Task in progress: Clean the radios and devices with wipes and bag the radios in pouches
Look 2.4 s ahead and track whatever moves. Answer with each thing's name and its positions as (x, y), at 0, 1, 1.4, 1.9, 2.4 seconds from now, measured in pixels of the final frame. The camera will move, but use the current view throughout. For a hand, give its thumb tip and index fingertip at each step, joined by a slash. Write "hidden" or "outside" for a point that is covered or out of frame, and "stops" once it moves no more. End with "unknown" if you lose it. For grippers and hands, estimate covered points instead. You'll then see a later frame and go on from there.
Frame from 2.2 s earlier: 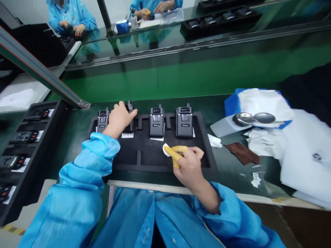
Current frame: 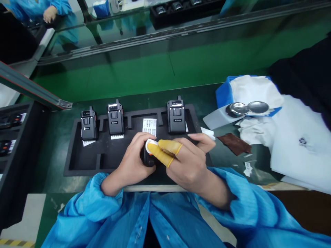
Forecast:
black handheld radio: (148, 154) (150, 153) (148, 152) (148, 151) (145, 117)
small white wipe: (149, 145) (153, 151) (162, 140) (171, 138) (192, 144)
left hand: (150, 160)/(156, 141) (149, 161)/(158, 141) (148, 160)/(156, 140) (149, 157)/(157, 139) (156, 108)/(139, 93)
right hand: (166, 150)/(152, 154) (173, 152)/(155, 156) (181, 146)/(165, 147) (188, 144)/(175, 146) (197, 147)/(190, 144)

